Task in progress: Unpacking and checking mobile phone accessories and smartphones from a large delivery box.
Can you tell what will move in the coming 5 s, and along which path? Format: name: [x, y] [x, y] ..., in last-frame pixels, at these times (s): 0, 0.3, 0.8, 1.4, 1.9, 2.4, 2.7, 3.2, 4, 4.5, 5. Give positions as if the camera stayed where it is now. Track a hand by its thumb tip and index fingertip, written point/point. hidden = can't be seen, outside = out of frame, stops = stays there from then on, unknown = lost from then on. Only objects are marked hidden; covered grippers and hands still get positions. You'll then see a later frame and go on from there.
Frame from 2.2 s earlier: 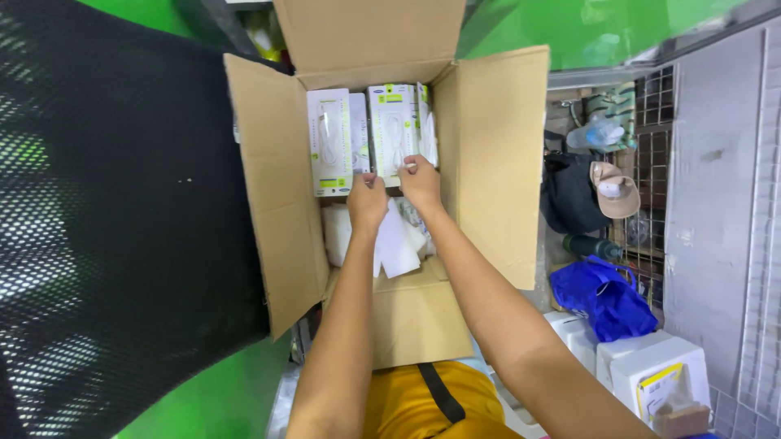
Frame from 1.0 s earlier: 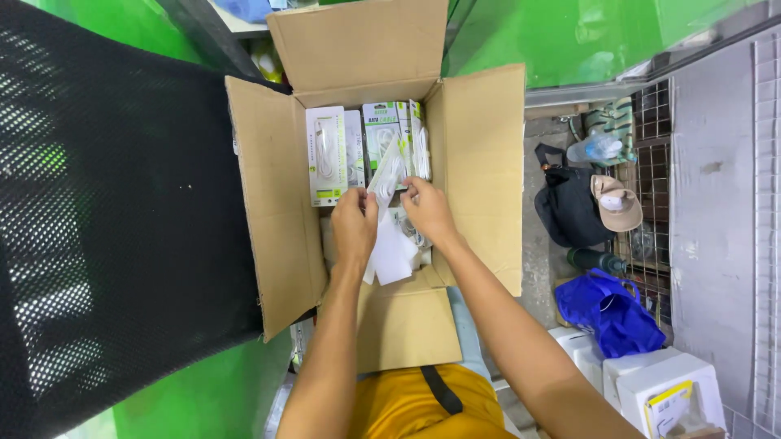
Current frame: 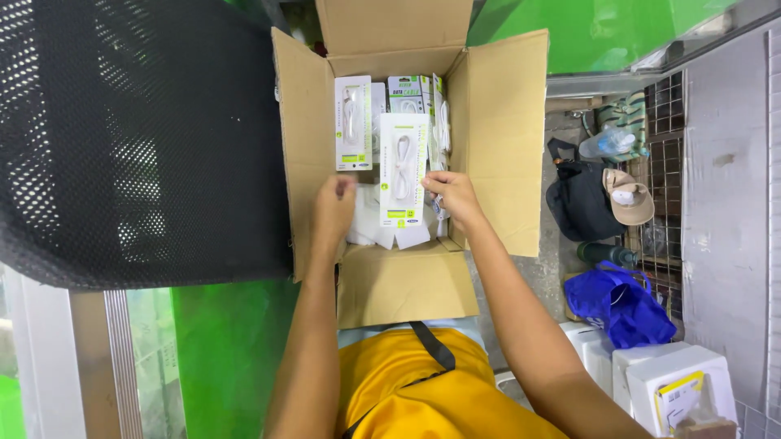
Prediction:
white and lime USB cable pack: [403, 169] [398, 162] [372, 141] [361, 131] [363, 133] [357, 119] [347, 116] [352, 120] stops
left hand: [352, 183]/[350, 182] [371, 203]/[371, 203] [360, 190]/[365, 189] [351, 183]/[354, 179] [345, 167]/[348, 166] [348, 165]/[352, 166] [352, 166]/[349, 160] [366, 173]/[354, 167] [437, 157]/[432, 160] [437, 151]/[432, 154] [429, 155]/[423, 157]
right hand: [423, 182]/[420, 182] [417, 175]/[414, 174] [389, 193]/[392, 184] [374, 177]/[379, 172] [387, 165]/[384, 163] [374, 153]/[375, 150] [364, 154]/[368, 130] [377, 154]/[381, 131] [441, 170]/[434, 170] [442, 167]/[436, 159] [441, 173]/[434, 167]

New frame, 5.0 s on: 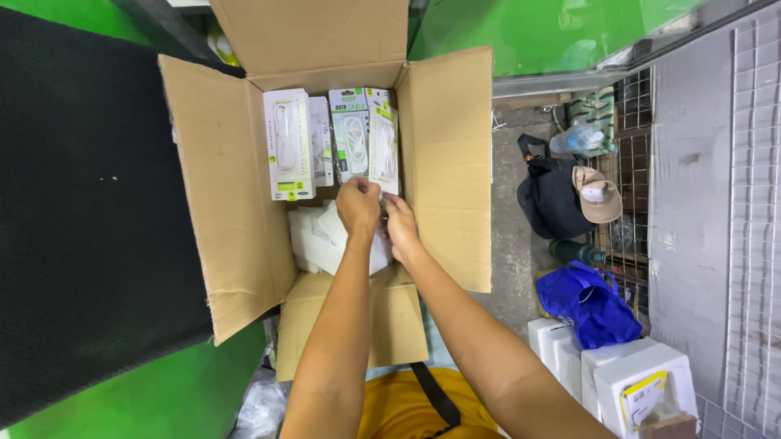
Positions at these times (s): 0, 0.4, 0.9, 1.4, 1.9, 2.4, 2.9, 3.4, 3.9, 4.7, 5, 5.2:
white and lime USB cable pack: [383, 144] [361, 164] [342, 243] [337, 255] [345, 228] [330, 194] [297, 177] [288, 155] [283, 142] stops
left hand: [373, 184]/[367, 185] [349, 216]/[345, 215] [310, 259]/[308, 252] [300, 248]/[298, 242] [309, 257]/[313, 251] [300, 249]/[305, 242] [280, 229]/[287, 222] [279, 211]/[286, 208] [289, 201]/[287, 194] [321, 206]/[321, 205] [366, 203]/[367, 205] [379, 205]/[378, 203]
right hand: [390, 200]/[383, 193] [375, 227]/[368, 229] [357, 249]/[364, 230] [351, 255]/[352, 245] [366, 222]/[362, 224] [356, 200]/[351, 194] [326, 233]/[324, 230] [311, 202]/[311, 197] [304, 191]/[306, 188] [343, 188]/[348, 173] [386, 207]/[390, 199] [387, 216]/[389, 207]

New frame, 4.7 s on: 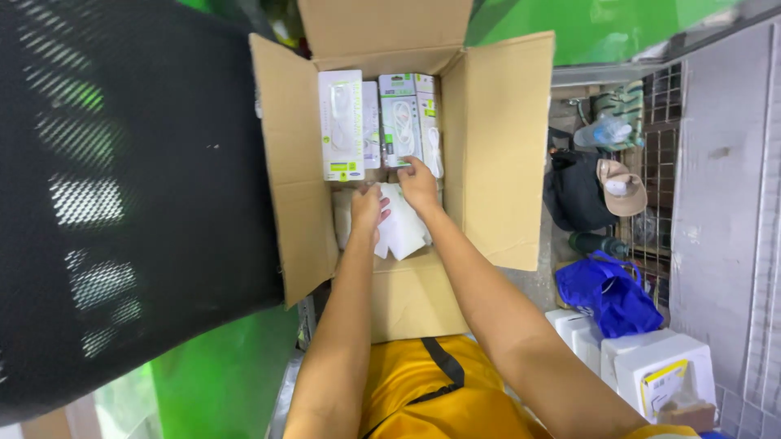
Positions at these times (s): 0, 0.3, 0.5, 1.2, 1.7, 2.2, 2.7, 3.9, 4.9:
white and lime USB cable pack: [431, 140] [431, 140] [436, 148] [432, 144] [425, 169] [410, 207] [401, 216] [376, 156] [340, 123]
left hand: [378, 186]/[376, 185] [421, 185]/[420, 187] [433, 188]/[430, 186] [432, 180]/[427, 179] [415, 189]/[409, 190] [392, 210]/[391, 208] [394, 185]/[391, 178] [370, 222]/[370, 218] [343, 181]/[336, 173]
right hand: [400, 170]/[404, 156] [436, 190]/[438, 184] [436, 200]/[436, 191] [435, 199]/[430, 183] [432, 198]/[426, 195] [441, 201]/[437, 189] [435, 237]/[433, 231] [413, 214]/[407, 197] [356, 172]/[356, 164]

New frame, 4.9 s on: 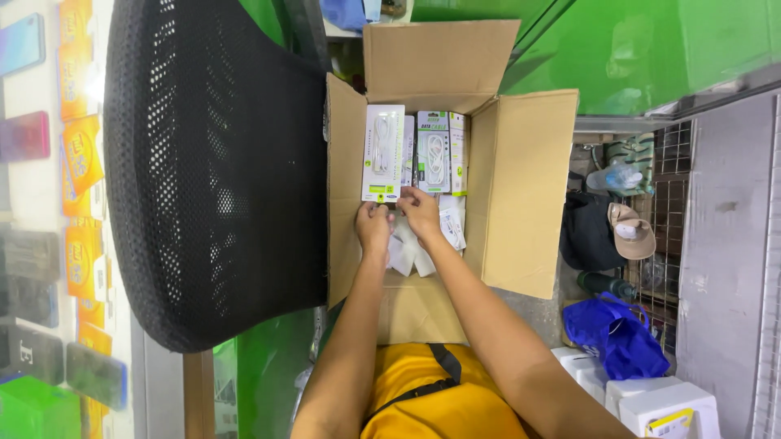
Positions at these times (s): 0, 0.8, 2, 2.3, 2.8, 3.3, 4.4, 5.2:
white and lime USB cable pack: [458, 152] [458, 152] [458, 152] [461, 157] [459, 155] [464, 177] [434, 213] [405, 217]
left hand: [385, 208]/[377, 199] [390, 203]/[384, 196] [459, 206]/[458, 206] [458, 197]/[453, 195] [458, 191]/[454, 192] [463, 210]/[455, 213] [418, 235]/[413, 223] [399, 236]/[404, 238]
right hand: [397, 200]/[397, 193] [397, 184]/[399, 163] [461, 223]/[463, 211] [460, 216]/[471, 198] [450, 209]/[457, 193] [462, 221]/[467, 208] [461, 207]/[460, 200] [449, 234]/[444, 228]

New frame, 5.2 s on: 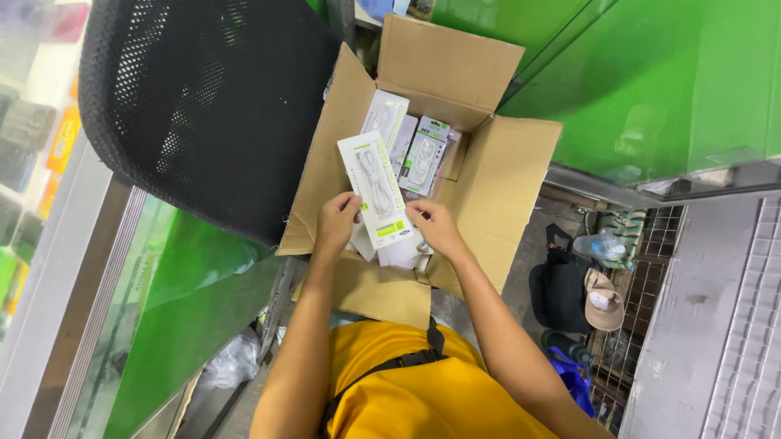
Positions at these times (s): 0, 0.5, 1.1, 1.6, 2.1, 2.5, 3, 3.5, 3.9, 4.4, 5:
white and lime USB cable pack: [375, 189] [385, 167] [374, 132] [371, 126] [372, 133] stops
flat plain white packet: [398, 252] [398, 252] [398, 252] [398, 252] [398, 252] [387, 234] [388, 229] [392, 250] [374, 226] [364, 236] hidden
left hand: [358, 197]/[364, 202] [366, 212]/[367, 208] [353, 173]/[351, 170] [350, 169]/[349, 162] [367, 195]/[368, 193] [376, 233]/[372, 226] [387, 230]/[389, 211] [404, 224]/[407, 217] [409, 213]/[409, 216] [403, 223]/[404, 222] [391, 204]/[391, 204]
right hand: [408, 210]/[406, 204] [405, 197]/[399, 197] [386, 160]/[381, 159] [379, 158]/[385, 141] [403, 185]/[403, 181] [393, 242]/[403, 227] [395, 244]/[405, 224] [410, 241]/[422, 234] [413, 244]/[420, 240] [416, 243]/[434, 238] [415, 249]/[411, 247]

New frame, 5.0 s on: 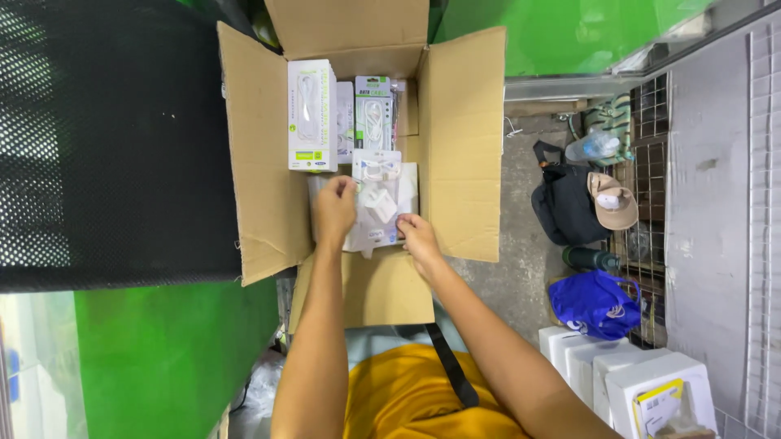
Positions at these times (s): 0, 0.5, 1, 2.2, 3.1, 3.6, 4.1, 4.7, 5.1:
green and grey data cable pack: [373, 115] [373, 115] [373, 115] [373, 115] [373, 115] [368, 113] [376, 119] [332, 120] [292, 120]
white charger blister pack: [376, 199] [374, 186] [373, 158] [371, 198] [368, 224] stops
left hand: [352, 183]/[352, 182] [348, 204]/[345, 198] [347, 195]/[351, 191] [329, 207]/[330, 204] [360, 158]/[357, 153] [356, 156]/[349, 152] [360, 150]/[359, 150] [312, 178]/[306, 170] [288, 179]/[286, 174]
right hand: [399, 220]/[394, 220] [404, 203]/[396, 205] [401, 179]/[395, 180] [371, 226]/[373, 228] [380, 163]/[381, 161] [385, 155]/[390, 150] [385, 163]/[388, 162] [347, 175]/[352, 166] [317, 168]/[318, 160]

